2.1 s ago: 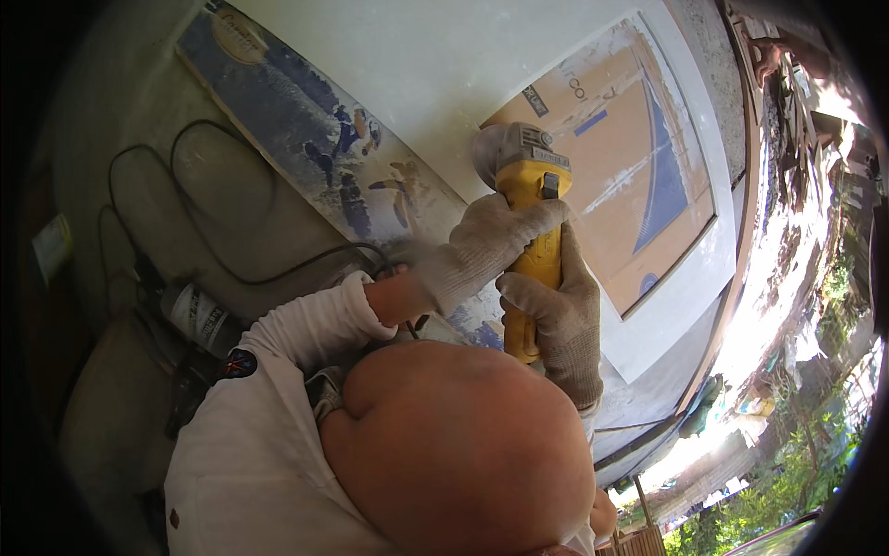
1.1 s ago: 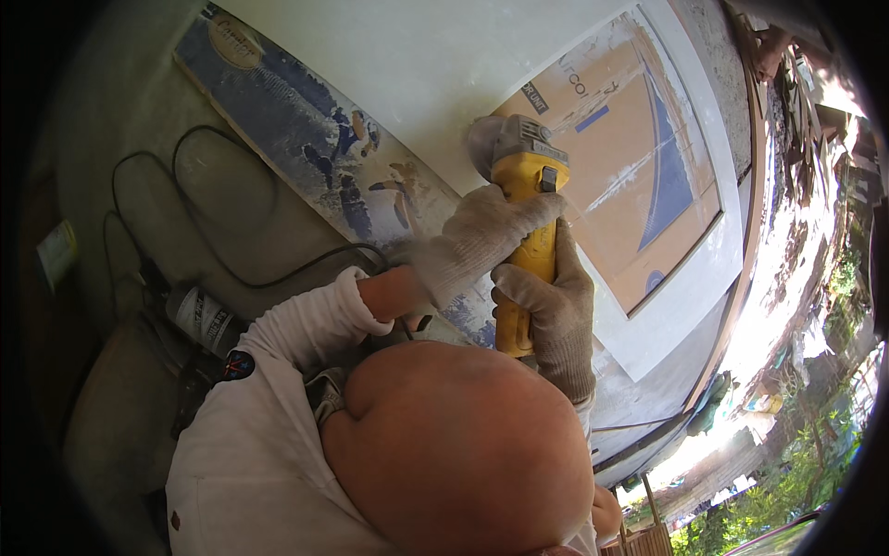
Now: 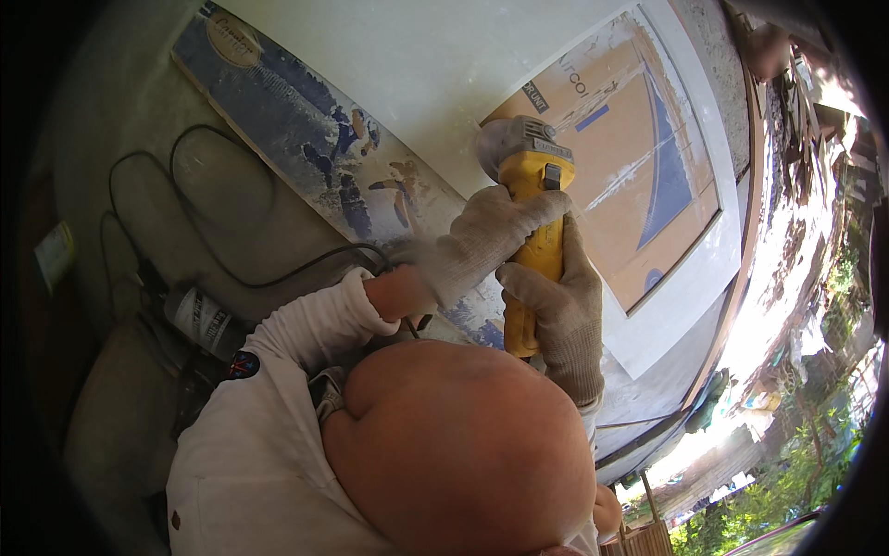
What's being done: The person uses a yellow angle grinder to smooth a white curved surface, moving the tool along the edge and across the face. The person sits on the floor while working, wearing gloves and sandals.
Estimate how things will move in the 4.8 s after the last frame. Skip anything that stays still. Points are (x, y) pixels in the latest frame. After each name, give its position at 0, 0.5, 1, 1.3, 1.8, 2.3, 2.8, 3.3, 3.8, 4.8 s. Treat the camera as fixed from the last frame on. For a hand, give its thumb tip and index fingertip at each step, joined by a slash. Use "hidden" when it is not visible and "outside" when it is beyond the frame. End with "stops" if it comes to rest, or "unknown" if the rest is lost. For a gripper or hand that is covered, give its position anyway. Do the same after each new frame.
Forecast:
yellow angle grinder: (535, 231) (550, 246) (540, 237) (535, 227) (543, 248) (559, 282) (547, 260) (535, 238) (547, 258) (575, 299)
left hand: (559, 202)/(535, 215) (570, 219)/(550, 233) (564, 212)/(532, 226) (555, 199)/(528, 218) (563, 217)/(542, 235) (581, 256)/(562, 264) (566, 235)/(538, 241) (555, 202)/(523, 220) (568, 231)/(538, 247) (598, 288)/(567, 285)
right hand: (508, 278)/(539, 215) (521, 284)/(556, 230) (510, 283)/(544, 223) (505, 269)/(538, 208) (513, 284)/(559, 231) (534, 309)/(569, 266) (521, 297)/(554, 243) (503, 272)/(547, 220) (519, 295)/(564, 251) (547, 327)/(591, 286)

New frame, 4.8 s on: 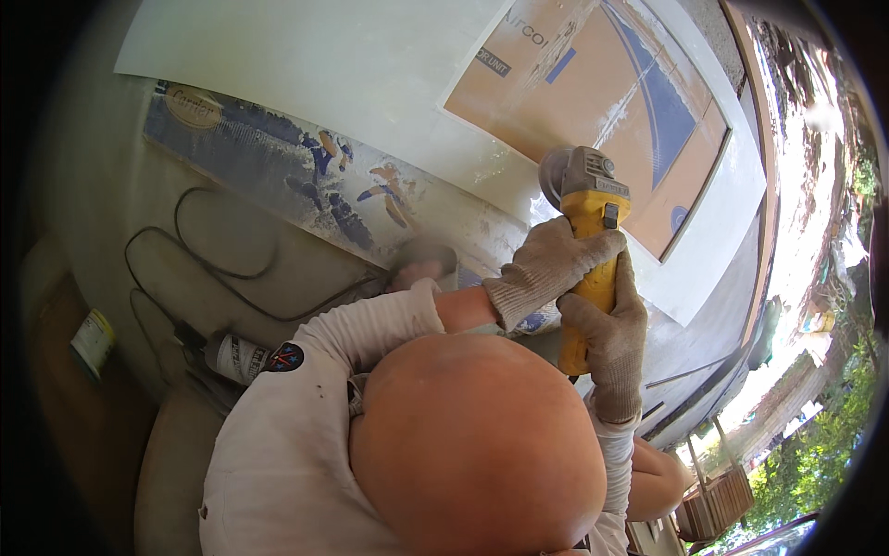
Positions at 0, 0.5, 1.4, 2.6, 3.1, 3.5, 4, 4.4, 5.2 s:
yellow angle grinder: (593, 259) (536, 210) (544, 213) (569, 232) (532, 202) (529, 202) (543, 213) (569, 237) (552, 203)
left hand: (615, 242)/(585, 246) (554, 176)/(534, 193) (556, 178)/(538, 200) (589, 206)/(556, 221) (549, 159)/(525, 187) (544, 154)/(525, 185) (557, 168)/(542, 192) (585, 205)/(568, 224) (576, 200)/(579, 206)
right hand: (565, 296)/(607, 241) (507, 265)/(538, 188) (513, 256)/(550, 189) (543, 278)/(573, 214) (497, 245)/(536, 178) (497, 244)/(538, 175) (513, 256)/(556, 193) (546, 276)/(580, 221) (537, 314)/(586, 245)

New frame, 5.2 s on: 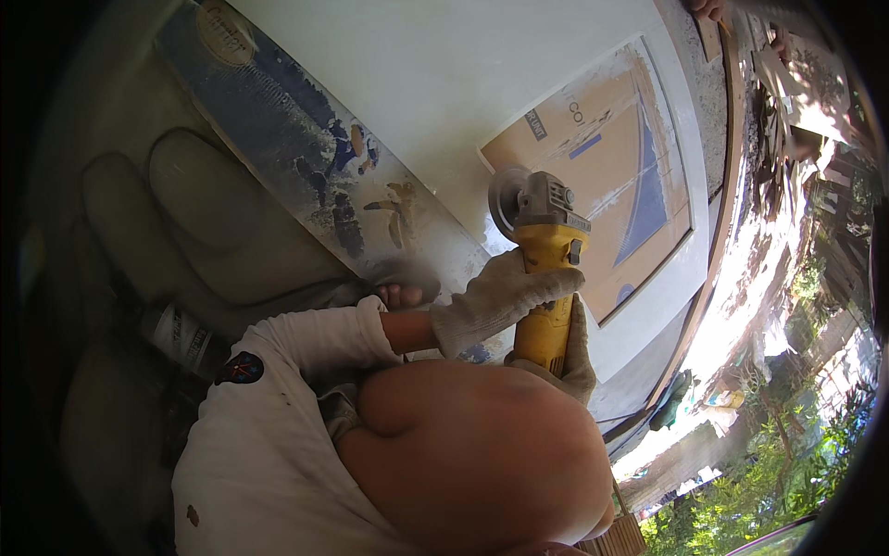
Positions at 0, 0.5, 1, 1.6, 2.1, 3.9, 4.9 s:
yellow angle grinder: (549, 268) (543, 258) (536, 254) (543, 271) (535, 251) (541, 294) (527, 267)
left hand: (577, 276)/(566, 275) (576, 260)/(560, 267) (561, 253)/(551, 262) (568, 276)/(557, 279) (562, 252)/(549, 255) (552, 283)/(545, 293) (539, 252)/(533, 256)
right hand: (516, 360)/(560, 308) (522, 353)/(569, 296) (518, 346)/(557, 292) (514, 359)/(531, 327) (503, 339)/(520, 298) (512, 368)/(551, 319) (494, 347)/(546, 289)

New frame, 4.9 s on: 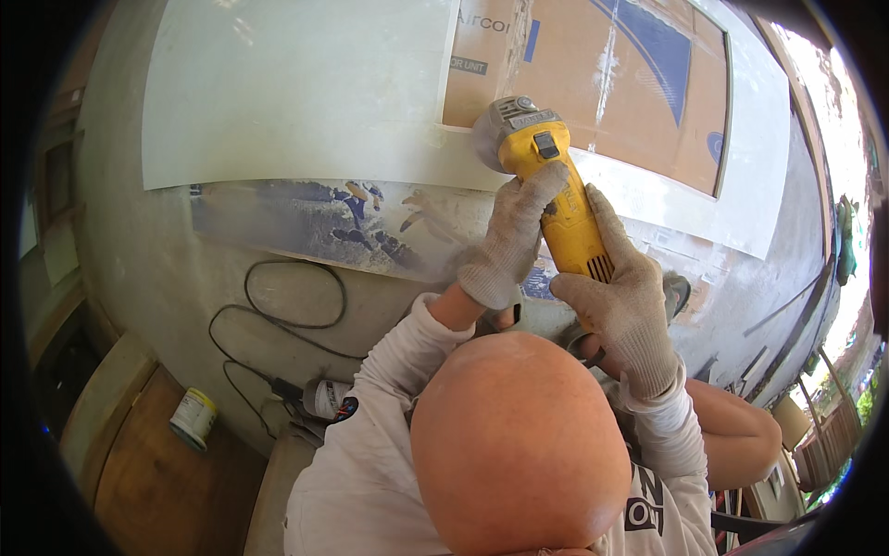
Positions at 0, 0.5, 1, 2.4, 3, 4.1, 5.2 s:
yellow angle grinder: (554, 188) (558, 189) (604, 203) (524, 181) (542, 186) (587, 199) (577, 196)
left hand: (550, 167)/(566, 172) (553, 168)/(573, 172) (605, 185)/(618, 197) (520, 159)/(536, 161) (538, 166)/(556, 169) (588, 183)/(595, 186) (580, 180)/(583, 185)
right hand: (563, 286)/(594, 196) (573, 285)/(599, 193) (606, 295)/(636, 221) (542, 279)/(568, 184) (557, 286)/(584, 194) (589, 293)/(621, 216) (577, 288)/(612, 213)

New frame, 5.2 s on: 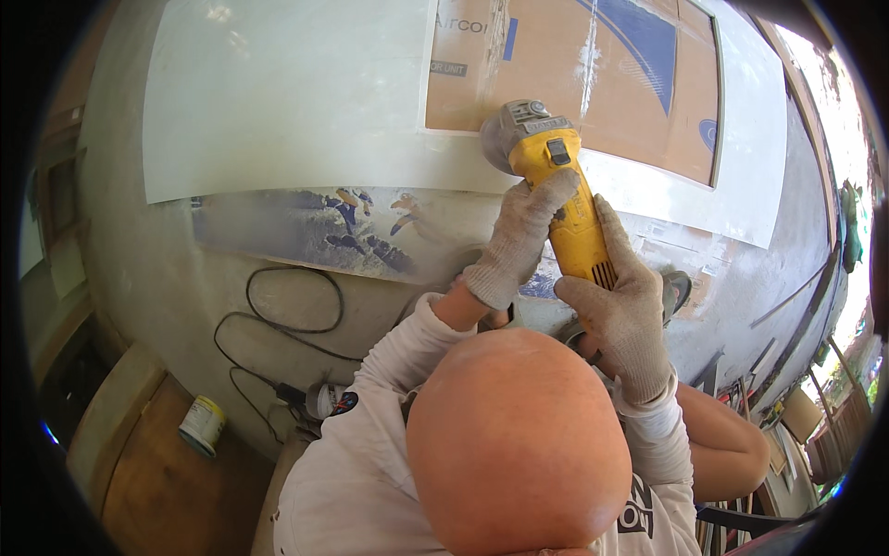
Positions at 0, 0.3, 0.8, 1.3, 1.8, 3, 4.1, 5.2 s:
yellow angle grinder: (561, 192) (530, 182) (548, 191) (599, 206) (573, 201) (600, 206) (503, 176) (552, 192)
left hand: (563, 175)/(569, 180) (527, 163)/(545, 166) (546, 172)/(565, 176) (602, 189)/(610, 196) (577, 184)/(584, 188) (604, 187)/(614, 196) (495, 153)/(516, 153) (551, 174)/(566, 177)
right hand: (563, 284)/(599, 207) (545, 282)/(574, 195) (566, 285)/(591, 203) (602, 294)/(633, 223) (575, 291)/(613, 213) (603, 289)/(636, 220) (526, 269)/(547, 178) (569, 286)/(597, 206)

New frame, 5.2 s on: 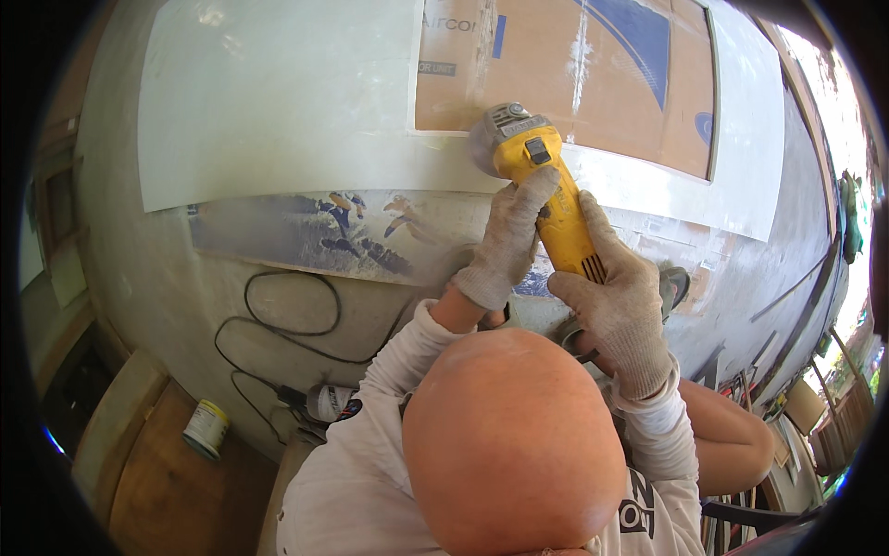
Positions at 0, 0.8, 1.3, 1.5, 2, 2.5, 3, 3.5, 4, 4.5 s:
yellow angle grinder: (545, 190) (607, 204) (633, 207) (589, 196) (524, 190) (530, 191) (557, 199) (604, 207) (605, 203) (511, 183)
left hand: (543, 172)/(559, 175) (613, 188)/(618, 197) (647, 193)/(645, 201) (601, 179)/(600, 182) (518, 166)/(537, 168) (522, 167)/(543, 173) (553, 177)/(572, 182) (609, 190)/(613, 196) (619, 191)/(616, 194) (505, 158)/(522, 164)
right hand: (562, 286)/(590, 203) (611, 284)/(642, 217) (624, 285)/(663, 228) (589, 291)/(627, 220) (536, 287)/(573, 201) (545, 289)/(578, 207) (570, 295)/(600, 217) (611, 297)/(640, 228) (612, 297)/(642, 229) (542, 287)/(566, 200)

